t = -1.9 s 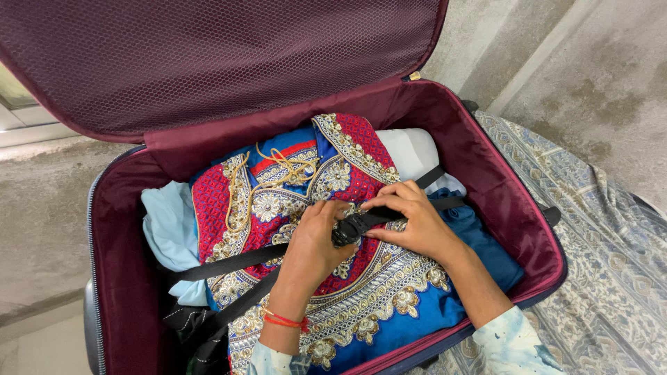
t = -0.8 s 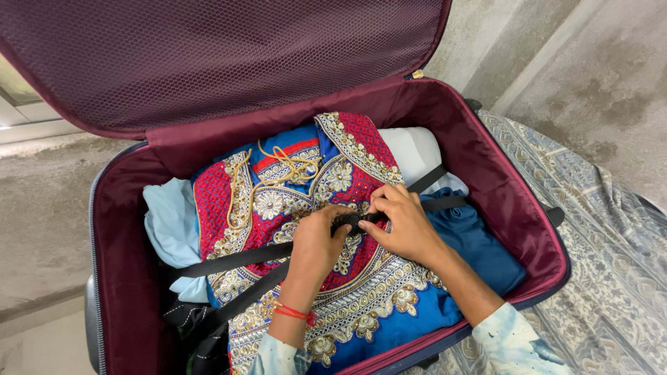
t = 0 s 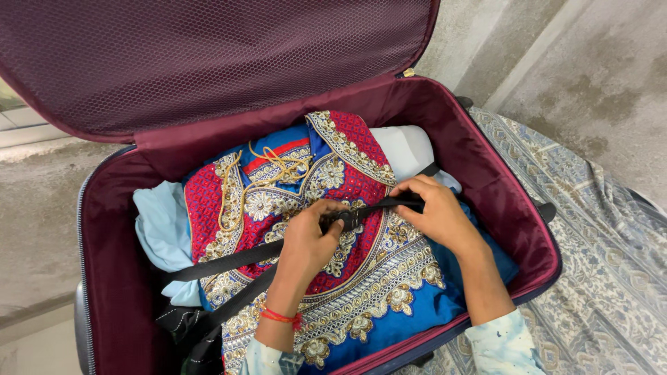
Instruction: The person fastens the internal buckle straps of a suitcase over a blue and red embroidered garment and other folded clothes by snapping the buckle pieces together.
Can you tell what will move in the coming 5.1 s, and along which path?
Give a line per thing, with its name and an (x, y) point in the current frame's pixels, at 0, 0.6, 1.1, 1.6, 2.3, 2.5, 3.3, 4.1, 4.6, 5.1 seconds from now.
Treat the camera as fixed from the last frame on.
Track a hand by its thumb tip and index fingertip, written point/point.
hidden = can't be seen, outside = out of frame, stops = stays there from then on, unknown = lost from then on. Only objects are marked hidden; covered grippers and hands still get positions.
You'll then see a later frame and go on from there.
black strap with round buckle plug: (256, 254) (260, 255) (255, 253) (251, 258) (253, 259) (253, 256) (291, 216) (291, 216) (260, 247) (245, 256)
black strap with buckle ring: (398, 201) (397, 202) (394, 201) (397, 210) (397, 211) (394, 208) (403, 190) (403, 190) (383, 190) (394, 197)
left hand: (342, 222)/(343, 208) (368, 239)/(354, 222) (351, 225)/(344, 215) (346, 235)/(346, 206) (333, 233)/(336, 215) (325, 228)/(335, 209) (313, 269)/(302, 235) (322, 281)/(304, 251) (322, 231)/(319, 211) (321, 225)/(318, 219)
right hand: (398, 212)/(396, 194) (398, 190)/(396, 185) (408, 216)/(405, 197) (367, 229)/(370, 216) (356, 227)/(362, 215) (357, 221)/(366, 207) (341, 249)/(346, 219) (347, 240)/(356, 212) (356, 220)/(352, 195) (356, 221)/(357, 209)

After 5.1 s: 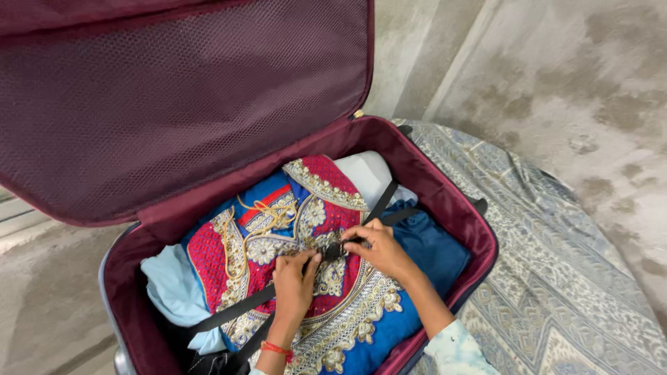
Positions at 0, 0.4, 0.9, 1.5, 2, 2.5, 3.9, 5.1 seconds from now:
black strap with buckle ring: (374, 221) (381, 213) (388, 211) (371, 231) (368, 233) (370, 227) stops
left hand: (319, 258)/(315, 253) (318, 247)/(320, 250) (315, 252)/(311, 251) (319, 256)/(322, 258) (321, 258)/(323, 258) (322, 260)/(322, 257) (320, 261)/(330, 255) (312, 258)/(319, 246)
right hand: (347, 249)/(346, 238) (353, 235)/(352, 229) (378, 227)/(378, 222) (347, 266)/(349, 260) (342, 271)/(339, 263) (342, 262)/(334, 241) (341, 255)/(337, 247) (334, 250)/(333, 243)

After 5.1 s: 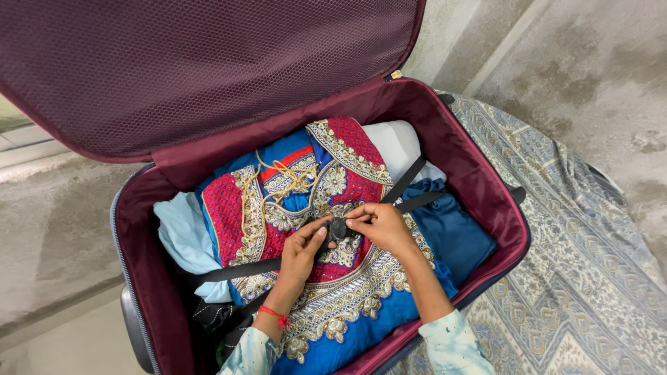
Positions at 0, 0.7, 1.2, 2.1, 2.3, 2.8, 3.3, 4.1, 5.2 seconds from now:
black strap with round buckle plug: (261, 267) (259, 267) (258, 269) (253, 268) (239, 270) (217, 278) (234, 276) (267, 267) (276, 263)
black strap with buckle ring: (392, 203) (389, 203) (400, 195) (400, 196) (398, 196) (397, 196) (404, 195) (396, 198) (454, 178)
left hand: (325, 230)/(333, 219) (327, 230)/(335, 219) (325, 227)/(334, 219) (309, 270)/(308, 260) (299, 271)/(303, 259) (298, 273)/(277, 249) (301, 267)/(287, 248) (341, 237)/(340, 224) (355, 243)/(349, 226)
right hand: (348, 224)/(347, 218) (350, 223)/(348, 216) (373, 207)/(373, 201) (369, 217)/(371, 209) (369, 216)/(370, 209) (367, 214)/(369, 209) (371, 216)/(374, 208) (364, 222)/(364, 215) (456, 186)/(460, 182)

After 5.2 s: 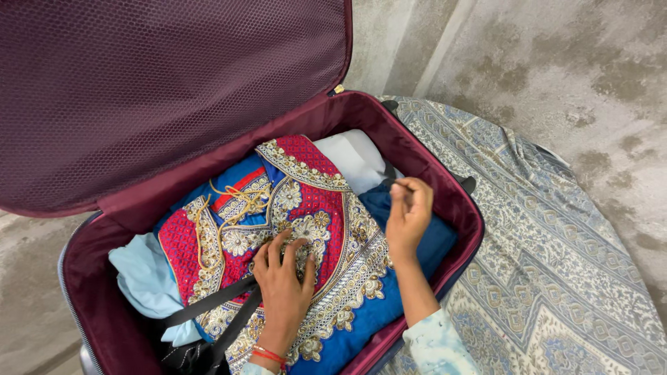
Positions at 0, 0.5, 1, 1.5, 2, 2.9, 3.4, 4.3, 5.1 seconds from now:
black strap with buckle ring: (394, 179) (418, 151) (414, 157) (405, 172) (373, 173) (378, 171) (370, 167) (343, 212) (341, 214)
right hand: (397, 186)/(400, 182) (433, 133)/(434, 128) (408, 170)/(409, 126) (412, 176)/(400, 162) (379, 180)/(360, 172) (369, 185)/(369, 169) (366, 177)/(363, 170) (318, 250)/(314, 235) (358, 221)/(350, 201)

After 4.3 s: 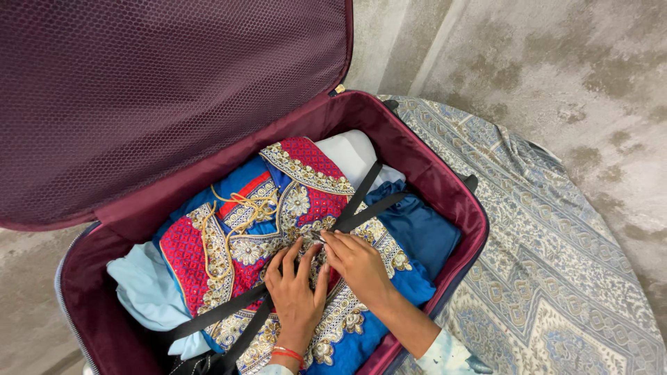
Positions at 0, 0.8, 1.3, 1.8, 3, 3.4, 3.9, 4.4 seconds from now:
black strap with round buckle plug: (245, 299) (241, 301) (239, 303) (240, 302) (243, 303) (242, 302) (240, 303) (227, 310)
left hand: (324, 266)/(314, 247) (317, 258)/(311, 254) (315, 260)/(310, 256) (317, 260)/(311, 256) (314, 259)/(310, 255) (314, 260)/(309, 253) (303, 272)/(295, 251) (294, 273)/(269, 234)
right hand: (329, 254)/(324, 239) (368, 223)/(360, 203) (386, 209)/(376, 201) (404, 198)/(402, 193) (325, 242)/(332, 237) (327, 247)/(330, 224) (333, 243)/(329, 236) (330, 250)/(330, 241)

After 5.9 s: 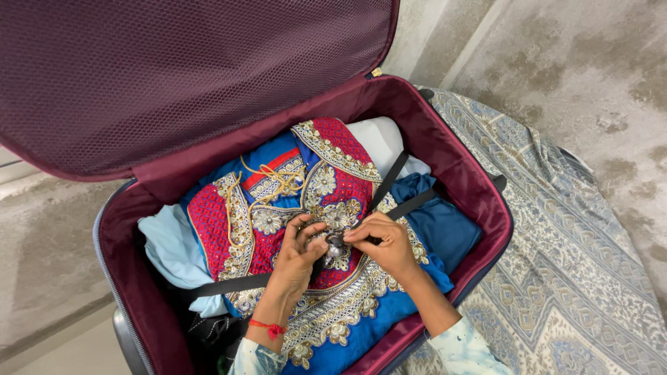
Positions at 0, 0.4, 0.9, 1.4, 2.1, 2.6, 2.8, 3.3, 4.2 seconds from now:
black strap with buckle ring: (379, 208) (374, 212) (372, 215) (372, 214) (370, 212) (374, 208) (377, 205) (377, 205) (377, 195)
left hand: (324, 248)/(309, 217) (322, 241)/(303, 229) (317, 236)/(311, 222) (321, 236)/(328, 240) (318, 232)/(330, 241) (310, 233)/(319, 237) (311, 233)/(314, 237) (311, 235)/(306, 238) (303, 261)/(297, 254)
right hand: (350, 244)/(349, 238) (343, 251)/(339, 237) (342, 252)/(328, 242) (346, 249)/(336, 236) (343, 252)/(332, 245) (337, 247)/(338, 227) (334, 243)/(331, 214) (351, 240)/(351, 214) (366, 211)/(363, 206)

